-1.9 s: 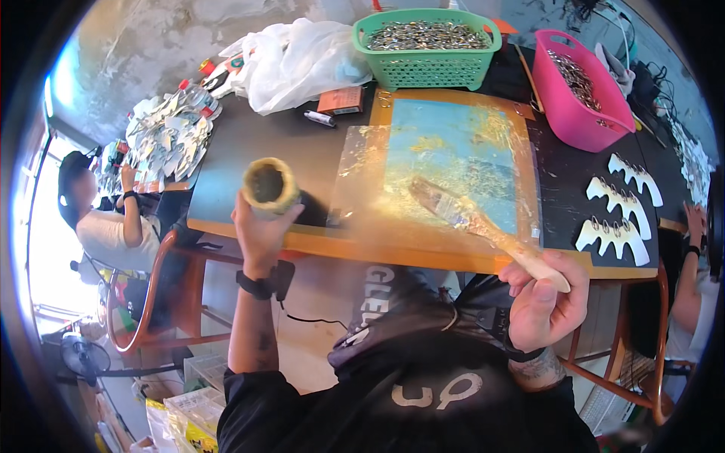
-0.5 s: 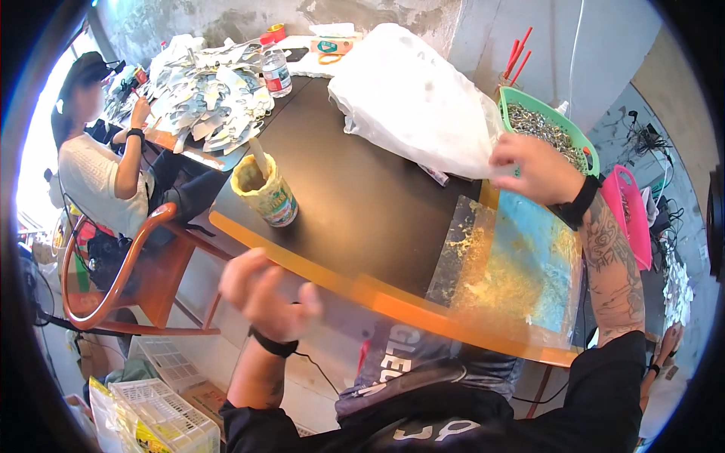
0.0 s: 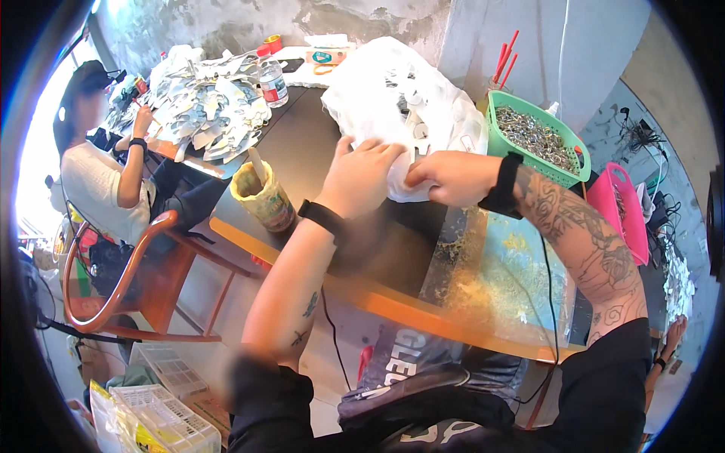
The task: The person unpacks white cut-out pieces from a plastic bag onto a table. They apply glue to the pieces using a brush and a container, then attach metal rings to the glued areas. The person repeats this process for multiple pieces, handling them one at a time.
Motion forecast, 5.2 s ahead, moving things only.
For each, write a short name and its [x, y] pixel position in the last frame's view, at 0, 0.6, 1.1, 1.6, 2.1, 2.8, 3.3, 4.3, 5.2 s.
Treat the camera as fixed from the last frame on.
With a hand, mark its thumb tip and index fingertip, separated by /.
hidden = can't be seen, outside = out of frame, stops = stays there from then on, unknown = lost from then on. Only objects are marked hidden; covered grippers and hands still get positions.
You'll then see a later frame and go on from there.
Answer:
white plastic bag: [402, 116] [394, 124] [383, 132] [388, 130] [394, 142] [403, 140] [405, 123] [362, 127] [362, 127]
large bunch of white cut-out pieces: [410, 108] [410, 108] [410, 108] [410, 108] [365, 124] [399, 64] outside [530, 246] [459, 229]
left hand: [380, 170]/[397, 149] [337, 186]/[328, 181] [341, 221]/[338, 208] [353, 202]/[347, 185] [361, 173]/[334, 142] [369, 173]/[359, 160] [374, 174]/[360, 156] [400, 256]/[399, 235] [432, 310]/[447, 277]
right hand: [430, 193]/[409, 186] [397, 112]/[392, 97] [391, 118]/[377, 94] [400, 109]/[396, 98] [399, 129]/[363, 110] [435, 54]/[420, 30] outside [560, 163]/[536, 158] [492, 199]/[488, 190]

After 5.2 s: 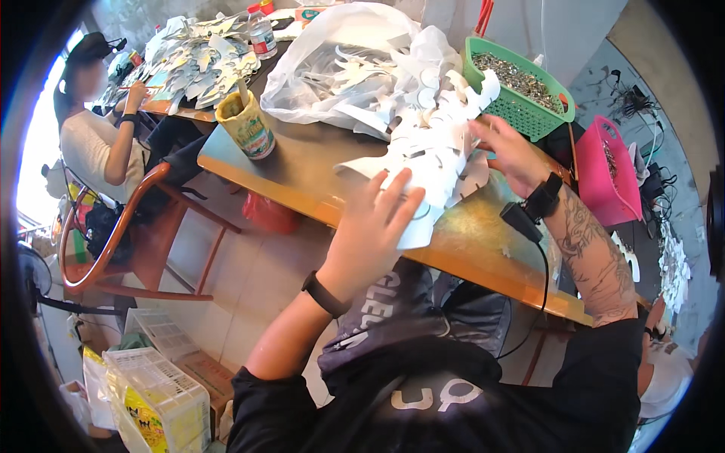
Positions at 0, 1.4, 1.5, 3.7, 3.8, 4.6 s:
large bunch of white cut-out pieces: [428, 142] [384, 156] stops
small bunch of white cut-out pieces: hidden hidden hidden [405, 65] [403, 67] [395, 5]
left hand: [406, 233]/[419, 194] [326, 156]/[322, 124] [324, 158]/[320, 126] [368, 158]/[363, 137] [369, 157]/[363, 137] [372, 163]/[365, 141]
right hand: [469, 127]/[467, 122] [361, 50]/[344, 48] [357, 42]/[342, 39] [434, 70]/[414, 70] [432, 71]/[407, 71] [394, 15]/[389, 6]

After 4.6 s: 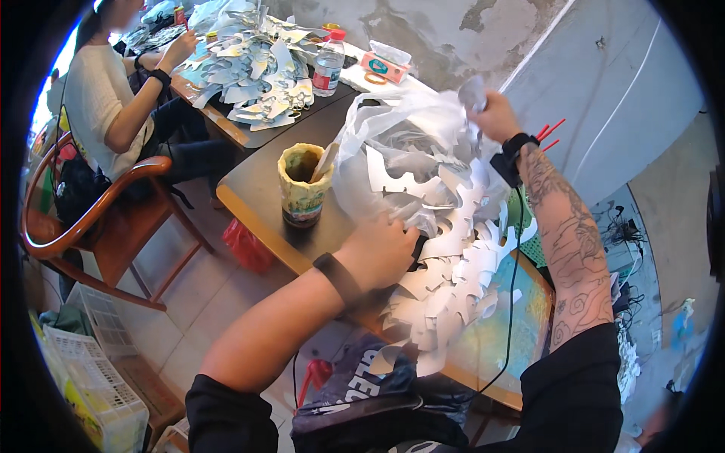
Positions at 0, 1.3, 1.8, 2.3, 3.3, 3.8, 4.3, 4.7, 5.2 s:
small bunch of white cut-out pieces: hidden [437, 161] [480, 93] [492, 196] hidden hidden hidden hidden hidden
small bunch of white cut-out pieces: hidden hidden hidden hidden [439, 91] [510, 157] [455, 256] stops
left hand: [406, 263]/[403, 237] [420, 240]/[417, 206] [416, 254]/[411, 219] [413, 257]/[412, 219] [397, 251]/[404, 220] [395, 250]/[404, 217] [394, 248]/[402, 217] [399, 251]/[405, 219] [400, 251]/[405, 219]
right hand: [467, 112]/[464, 100] [443, 163]/[433, 151] [499, 72]/[494, 57] [507, 190]/[504, 170] [450, 114]/[439, 96] [539, 120]/[524, 116] [449, 146]/[449, 143] [465, 164]/[468, 159] [472, 131]/[460, 126]

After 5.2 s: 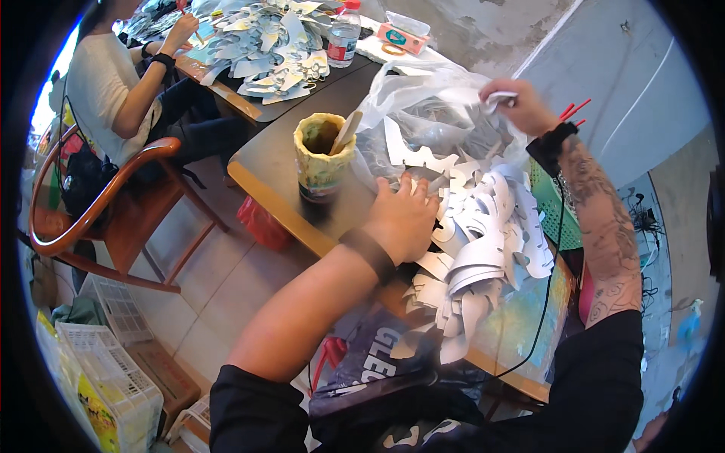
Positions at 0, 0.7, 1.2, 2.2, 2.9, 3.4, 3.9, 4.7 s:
white plastic bag: [436, 119] [425, 125] [438, 130] [431, 111] [496, 64] [438, 80] stops
thin stack of white cut-out pieces: [413, 155] [413, 155] [536, 46] hidden hidden hidden hidden hidden
white notched cut-out piece: hidden hidden hidden [513, 315] [513, 315] [513, 315] [513, 315] [499, 291]
left hand: [424, 228]/[429, 195] [423, 226]/[431, 193] [420, 227]/[430, 193] [412, 146]/[415, 133] [461, 9]/[458, 3] outside [521, 297]/[527, 289] [457, 314]/[477, 292]
right hand: [498, 106]/[486, 99] [469, 159]/[463, 140] [569, 68]/[564, 51] [530, 378]/[548, 360] [531, 380]/[547, 367] [544, 377]/[565, 360] [539, 366]/[554, 356] [500, 314]/[503, 306]

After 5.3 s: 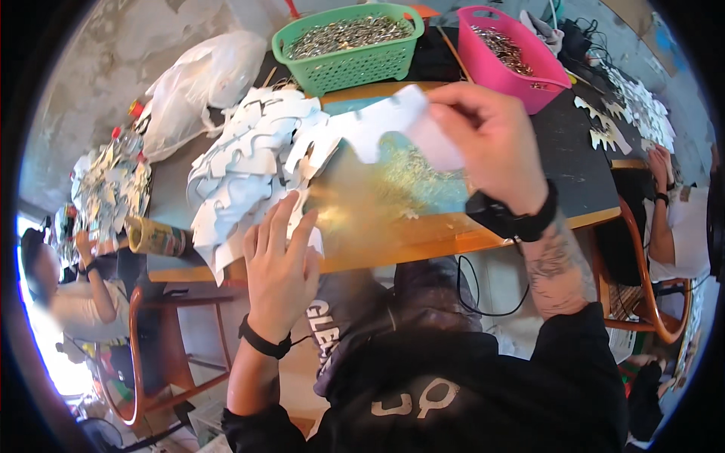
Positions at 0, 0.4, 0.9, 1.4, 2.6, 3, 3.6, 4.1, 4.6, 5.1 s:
yellow glue container: [159, 237] [159, 237] [159, 237] [152, 234] [390, 278] [385, 265] [379, 266] [385, 265] [343, 255] [359, 264]
wooden glue brush: hidden hidden hidden [141, 213] [445, 279] [437, 266] [439, 272] [431, 280] [451, 289] [477, 284]
white notched cut-out piece: [379, 122] [432, 201] stops
left hand: [304, 251]/[311, 217] [246, 288]/[242, 276] [180, 274]/[154, 271] [176, 236]/[157, 234] [372, 275]/[353, 240] [374, 265]/[345, 228] [356, 260]/[334, 226] [359, 256]/[344, 224] [342, 267]/[312, 226] [354, 267]/[331, 232]
right hand: [435, 112]/[427, 105] [490, 194]/[494, 173] [486, 203]/[487, 179] [446, 271]/[442, 251] [442, 297]/[444, 251] [434, 283]/[444, 258] [450, 316]/[478, 280] [438, 306]/[438, 278] [482, 324]/[490, 311] [537, 321]/[548, 281]

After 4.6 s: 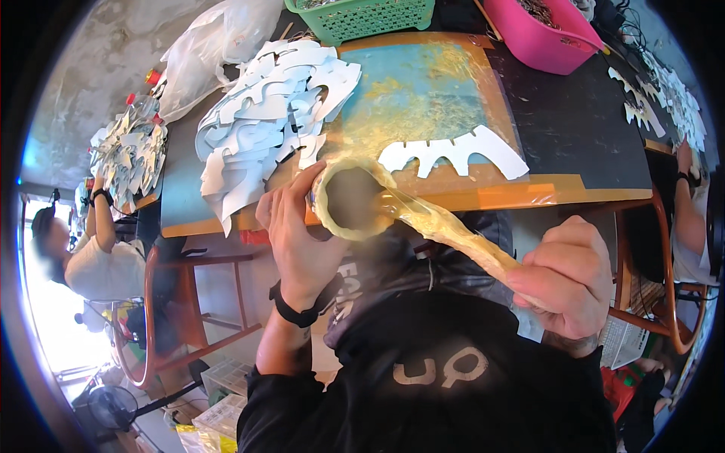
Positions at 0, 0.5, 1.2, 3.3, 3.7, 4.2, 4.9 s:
yellow glue container: [351, 199] [368, 211] [369, 205] [161, 190] [175, 175] stops
wooden glue brush: [467, 241] [496, 235] [508, 179] [569, 112] [563, 151] [525, 161] [552, 161]
left hand: [353, 215]/[320, 168] [366, 216]/[341, 176] [373, 221]/[346, 180] [185, 191]/[169, 189] [185, 230]/[164, 225] [435, 235]/[424, 199] [433, 236]/[432, 202]
right hand: [499, 289]/[509, 271] [564, 289]/[580, 241] [653, 179]/[623, 155] [644, 120]/[630, 103] [624, 151]/[611, 144] [590, 166]/[575, 159] [603, 170]/[588, 164]

